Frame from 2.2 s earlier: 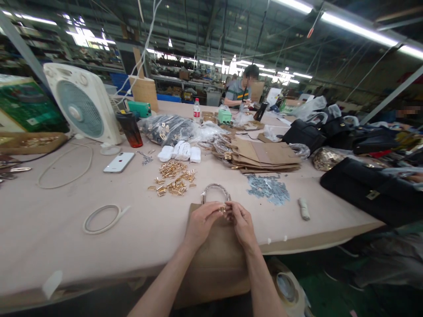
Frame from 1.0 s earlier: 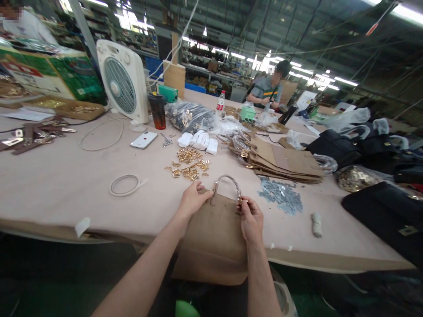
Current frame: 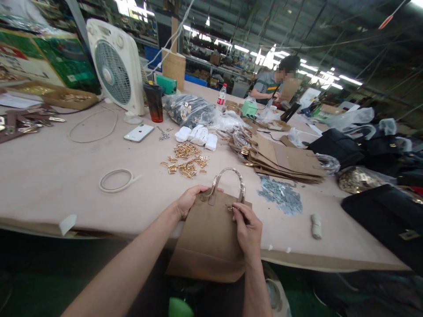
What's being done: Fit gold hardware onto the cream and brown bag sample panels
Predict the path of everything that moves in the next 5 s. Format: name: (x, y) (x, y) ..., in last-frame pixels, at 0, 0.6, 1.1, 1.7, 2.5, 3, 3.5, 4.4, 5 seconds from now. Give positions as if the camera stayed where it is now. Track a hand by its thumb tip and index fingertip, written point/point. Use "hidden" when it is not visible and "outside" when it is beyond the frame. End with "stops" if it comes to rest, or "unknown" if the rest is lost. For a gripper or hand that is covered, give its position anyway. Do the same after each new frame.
gold turn-lock fitting: (231, 208) (228, 206) (227, 206) (224, 206) (224, 206) (224, 207) (223, 206) (227, 206) (222, 207)
left hand: (209, 189)/(223, 191) (209, 189)/(223, 191) (208, 189)/(223, 192) (208, 190)/(223, 193) (209, 191)/(223, 194) (208, 190)/(223, 193) (209, 191)/(223, 193) (214, 205)/(205, 199) (200, 193)/(202, 188)
right hand: (237, 211)/(233, 206) (232, 210)/(229, 206) (230, 211)/(227, 205) (227, 212)/(224, 206) (227, 210)/(225, 207) (226, 214)/(223, 207) (226, 216)/(222, 206) (223, 220)/(221, 205) (246, 208)/(244, 202)

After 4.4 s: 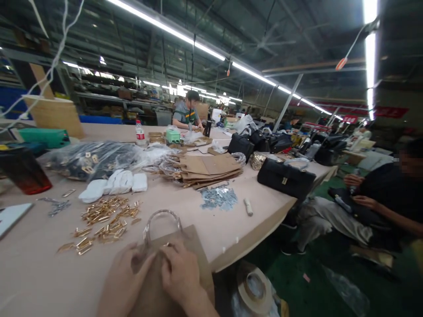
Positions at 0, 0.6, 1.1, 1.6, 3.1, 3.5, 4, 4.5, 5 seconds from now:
brown and cream bag panel with handle: (169, 286) (158, 294) (155, 295) (158, 300) (167, 294) (169, 283) stops
gold turn-lock fitting: (167, 246) (162, 251) (160, 251) hidden hidden hidden (171, 239) stops
gold strap loop fitting: hidden hidden hidden (129, 215) (153, 254) (152, 248) (153, 254) (147, 249) (144, 251)
left hand: (153, 255)/(142, 255) (129, 254)/(133, 245) (128, 253)/(133, 244) (127, 253)/(134, 243) (137, 253)/(132, 245) (139, 245)/(139, 237) (136, 246)/(137, 239) stops
right hand: (167, 264)/(160, 250) (183, 236)/(184, 230) (135, 220)/(132, 220) (133, 218)/(131, 217) (154, 258)/(152, 255) (155, 253)/(150, 249) (156, 258)/(152, 257) (150, 255)/(147, 250) (146, 257)/(144, 251)

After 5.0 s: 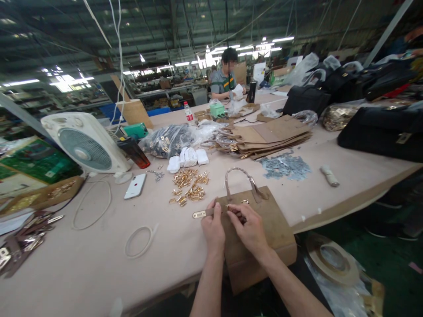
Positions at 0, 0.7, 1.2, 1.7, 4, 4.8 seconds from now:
left hand: (218, 204)/(216, 199) (218, 206)/(216, 200) (218, 206)/(217, 200) (219, 206)/(219, 200) (221, 211)/(225, 208) (221, 212)/(222, 204)
right hand: (232, 212)/(228, 208) (230, 212)/(227, 207) (230, 212)/(226, 205) (227, 211)/(222, 206) (282, 226)/(260, 223) (202, 198)/(200, 194)

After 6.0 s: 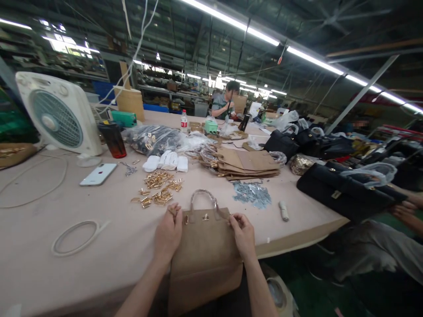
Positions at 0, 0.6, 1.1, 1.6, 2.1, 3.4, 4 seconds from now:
left hand: (180, 212)/(179, 205) (207, 209)/(218, 206) (223, 211)/(224, 213) (234, 199)/(238, 199) (224, 227)/(215, 211) (221, 224)/(214, 210) (222, 210)/(214, 212)
right hand: (232, 217)/(232, 218) (232, 216)/(230, 215) (229, 218)/(229, 217) (228, 217)/(225, 214) (227, 216)/(227, 214) (225, 218)/(223, 215) (246, 219)/(245, 211)

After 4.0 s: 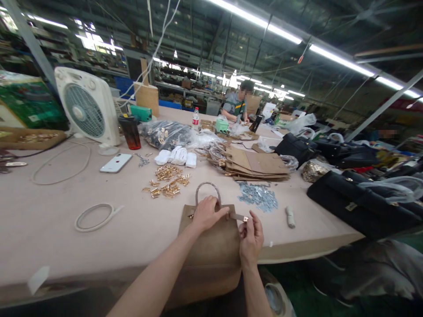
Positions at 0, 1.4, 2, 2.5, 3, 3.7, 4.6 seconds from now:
brown and cream bag panel with handle: (208, 250) hidden (194, 268) (215, 275) (203, 268) (200, 249) (196, 256)

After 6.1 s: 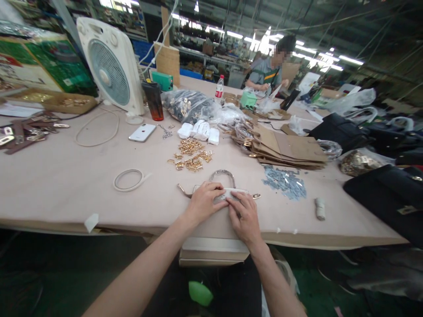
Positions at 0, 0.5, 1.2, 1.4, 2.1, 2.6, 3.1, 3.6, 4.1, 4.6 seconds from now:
brown and cream bag panel with handle: (217, 226) (220, 224) (221, 221) (220, 223) (223, 222) (223, 224) (223, 223) (222, 223) (223, 221) (224, 218)
small silver backing plate: hidden hidden (300, 203) (311, 204) (255, 189) (246, 190) (246, 192) (248, 193) (250, 191) hidden
left hand: (227, 202)/(228, 193) (233, 200)/(231, 190) (242, 204)/(244, 195) (246, 201)/(246, 195) (249, 207)/(247, 197) (248, 206)/(248, 197) (248, 205)/(248, 198) (250, 208)/(250, 197) (249, 203)/(249, 199) (250, 202)/(248, 200)
right hand: (233, 207)/(226, 199) (243, 207)/(244, 192) (306, 205)/(305, 200) (317, 206)/(316, 201) (257, 195)/(254, 188) (249, 191)/(242, 197) (250, 196)/(242, 192) (252, 198)/(246, 193) (251, 192)/(246, 188) (296, 190)/(292, 187)

